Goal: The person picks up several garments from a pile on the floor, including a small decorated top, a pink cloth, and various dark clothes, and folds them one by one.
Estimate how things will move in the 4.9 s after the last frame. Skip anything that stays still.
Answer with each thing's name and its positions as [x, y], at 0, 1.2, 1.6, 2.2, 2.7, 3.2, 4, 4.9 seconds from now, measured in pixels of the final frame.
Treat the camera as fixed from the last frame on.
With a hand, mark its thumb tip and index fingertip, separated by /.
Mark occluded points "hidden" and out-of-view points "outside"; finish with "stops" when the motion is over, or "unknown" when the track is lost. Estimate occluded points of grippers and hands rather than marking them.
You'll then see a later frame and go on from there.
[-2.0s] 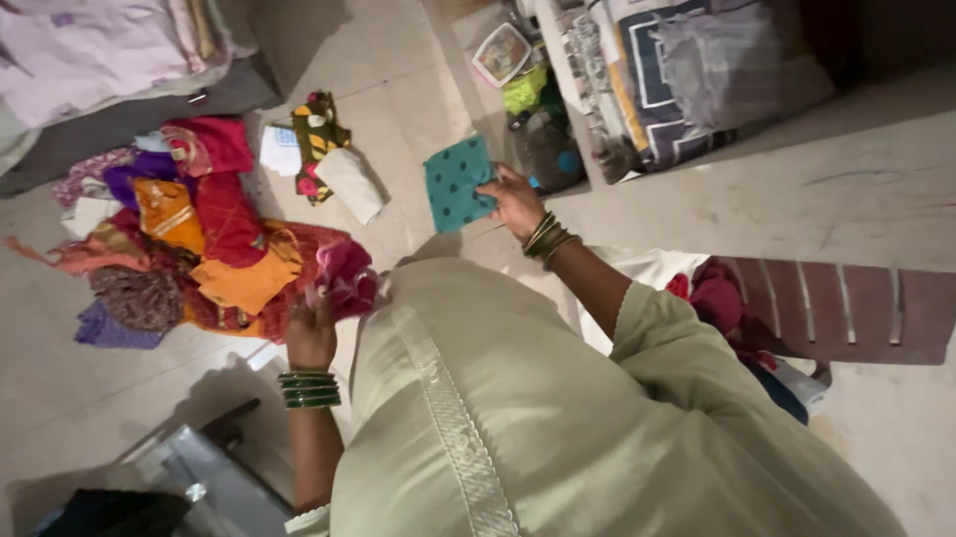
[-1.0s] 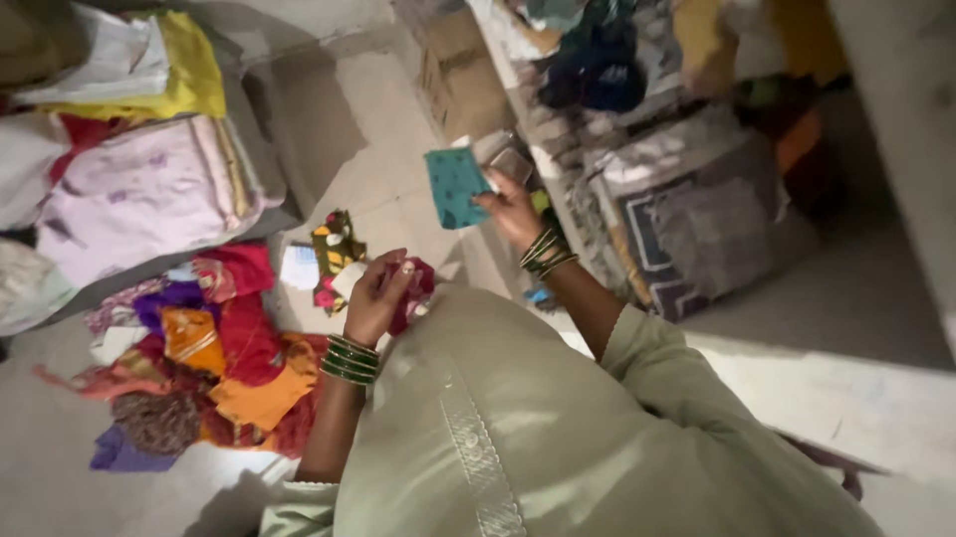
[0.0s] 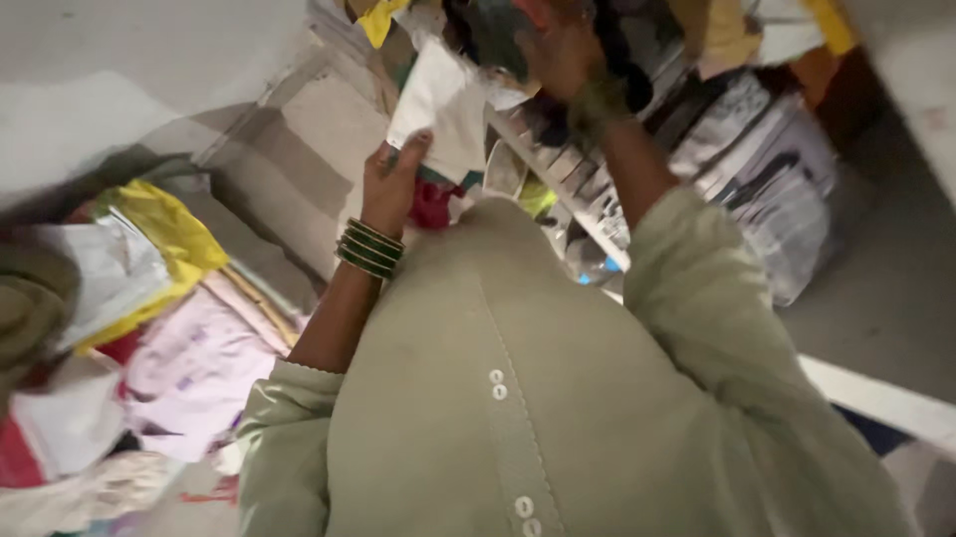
pink bra with light pink trim: [433, 203] [484, 89] [475, 88] [491, 172] [630, 278] [666, 343] [578, 363] [659, 490]
folded teal dotted and white cloths: [439, 113] [523, 20] outside outside outside outside outside hidden
brown item in clear packet: hidden [614, 48] outside outside outside outside outside hidden
left hand: [422, 140]/[431, 138] [503, 8]/[500, 10] [496, 13]/outside [526, 166]/[536, 166] [664, 272]/[679, 269] [611, 282]/[598, 283] [604, 340]/[638, 342] [663, 486]/[658, 487]
right hand: [522, 45]/[526, 13] [636, 76]/[658, 53] [519, 51]/[532, 35] [516, 174]/[536, 129] [637, 304]/[640, 292] [692, 397]/[701, 363] [535, 417]/[556, 441] [618, 470]/[648, 468]

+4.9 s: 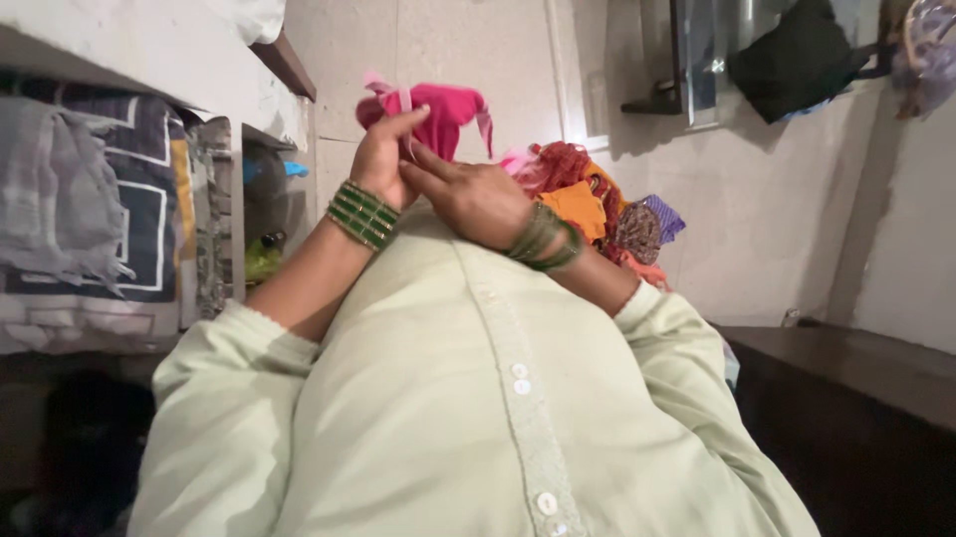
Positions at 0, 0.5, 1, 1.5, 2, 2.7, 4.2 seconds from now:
pink bra with light pink trim: [430, 119] [497, 29] outside outside outside outside outside
left hand: [422, 105]/[428, 103] outside outside outside outside outside outside
right hand: [442, 198]/[415, 170] [571, 18]/[515, 22] outside outside outside outside outside

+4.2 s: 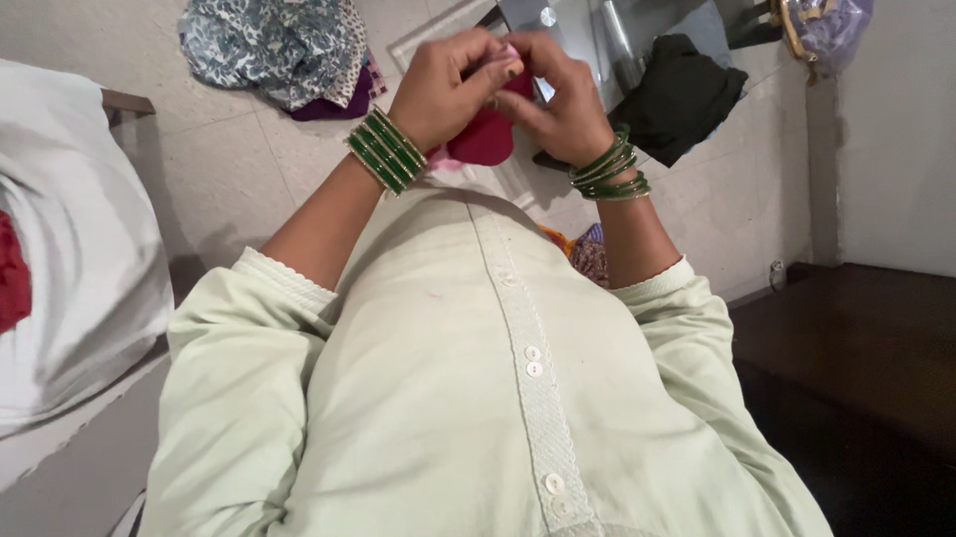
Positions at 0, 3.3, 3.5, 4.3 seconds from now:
pink bra with light pink trim: [485, 127] [616, 165] [584, 160] [446, 207]
left hand: [511, 66]/[500, 65] [431, 89]/[432, 95] [405, 64]/[402, 63] [394, 119]/[390, 128]

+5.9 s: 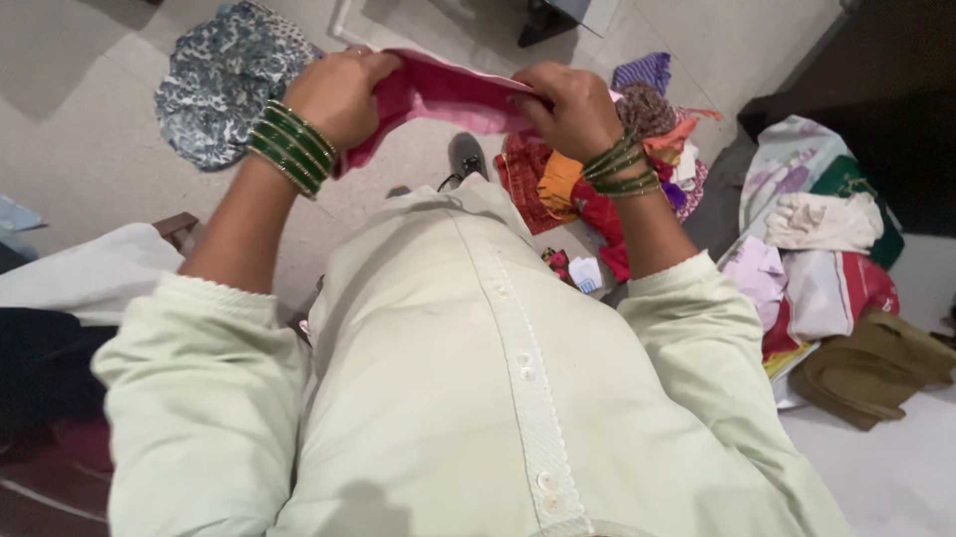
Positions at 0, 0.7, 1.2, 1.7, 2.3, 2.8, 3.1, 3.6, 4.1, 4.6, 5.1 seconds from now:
pink bra with light pink trim: [445, 95] [398, 86] [495, 69] outside outside [712, 16] [586, 33] [536, 100] [526, 134] [530, 221] [527, 184]
left hand: [370, 94]/[393, 63] [406, 83]/[377, 23] [474, 111]/[495, 42] [591, 42]/outside [669, 69]/outside outside outside/[601, 40] [512, 25]/[545, 86] [547, 41]/[581, 107] [560, 146]/[575, 202] [554, 128]/[573, 179]
right hand: [517, 99]/[512, 85] [443, 178]/[423, 151] [513, 71]/[519, 39] [590, 15]/[590, 14] outside/[676, 1] [712, 33]/[726, 3] [586, 61]/[603, 11] [491, 107]/[523, 69] [571, 226]/[578, 207] [658, 253]/[650, 216] [476, 199]/[544, 170]

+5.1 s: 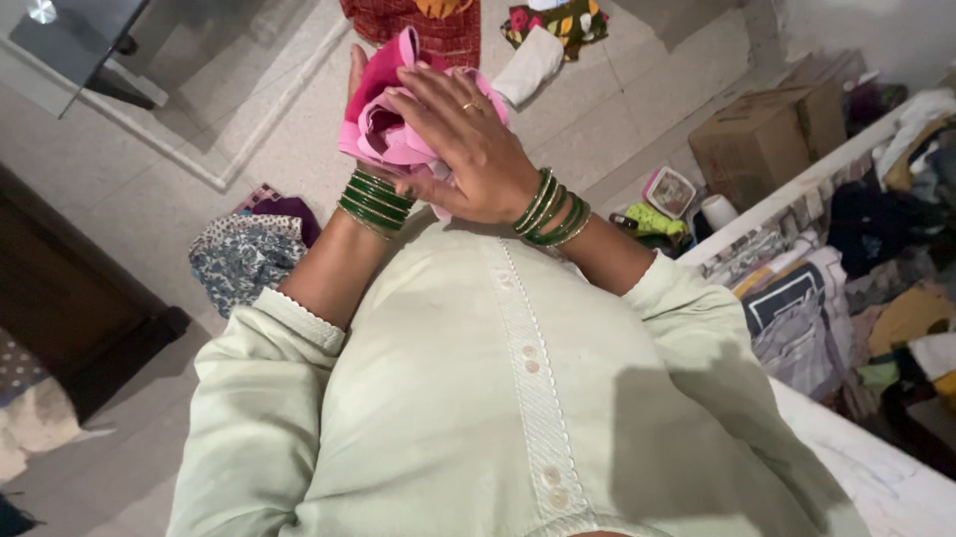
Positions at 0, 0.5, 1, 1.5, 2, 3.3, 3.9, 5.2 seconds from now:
pink bra with light pink trim: [406, 112] [488, 105] [571, 117] [646, 102] [721, 39] [777, 81] [742, 118] outside
left hand: [350, 47]/[417, 47] [469, 47]/[505, 71] [585, 81]/[583, 77] [644, 78]/[638, 92] [745, 22]/[747, 17] [798, 58]/[816, 3] [735, 116]/[725, 87] outside
right hand: [406, 181]/[395, 89] [457, 171]/[504, 88] [572, 147]/[569, 121] [636, 140]/[640, 119] [695, 80]/[695, 67] [761, 110]/[755, 94] [715, 138]/[727, 126] [938, 158]/[954, 157]

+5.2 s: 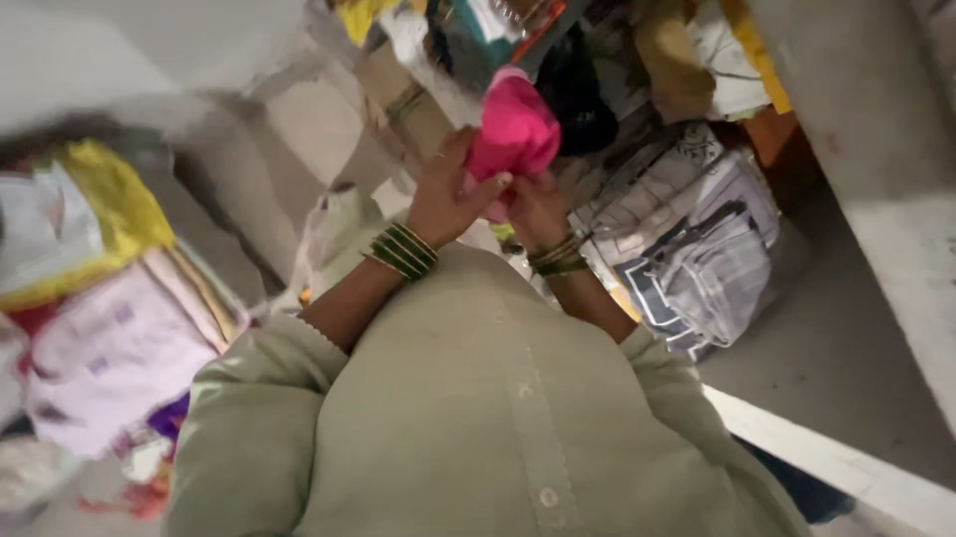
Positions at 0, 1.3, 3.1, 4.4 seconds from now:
pink bra with light pink trim: [512, 134] [478, 146] hidden [529, 39]
left hand: [499, 177]/[483, 130] outside unknown
right hand: [511, 181]/[508, 154] [461, 195]/[480, 185] [443, 141]/[463, 128] [463, 351]/[477, 355]

